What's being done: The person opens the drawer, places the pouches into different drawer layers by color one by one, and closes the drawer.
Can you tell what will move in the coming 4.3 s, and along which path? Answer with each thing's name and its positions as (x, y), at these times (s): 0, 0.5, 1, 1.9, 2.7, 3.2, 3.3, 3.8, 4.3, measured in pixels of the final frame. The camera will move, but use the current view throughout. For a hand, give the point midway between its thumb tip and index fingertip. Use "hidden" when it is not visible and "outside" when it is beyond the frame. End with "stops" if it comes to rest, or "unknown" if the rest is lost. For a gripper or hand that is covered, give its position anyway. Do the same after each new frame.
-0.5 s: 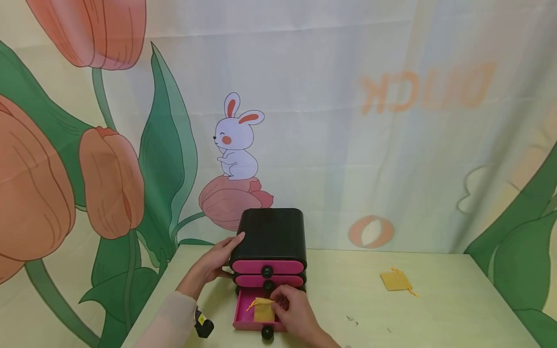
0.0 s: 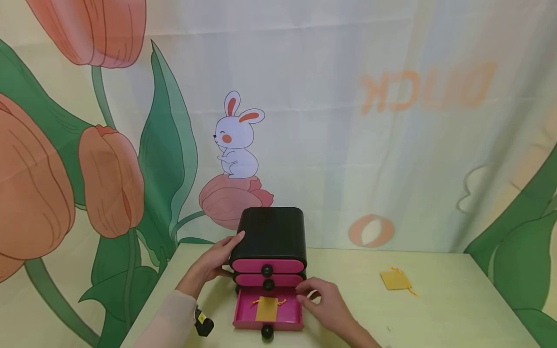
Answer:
yellow drawstring pouch: (395, 279) (395, 279) (396, 280) (372, 287) (295, 299) (282, 307) (282, 307) (280, 308) (285, 308)
right hand: (296, 283) (385, 264) (403, 277) (377, 274) (304, 277) (292, 286) (292, 286) (282, 300) unknown

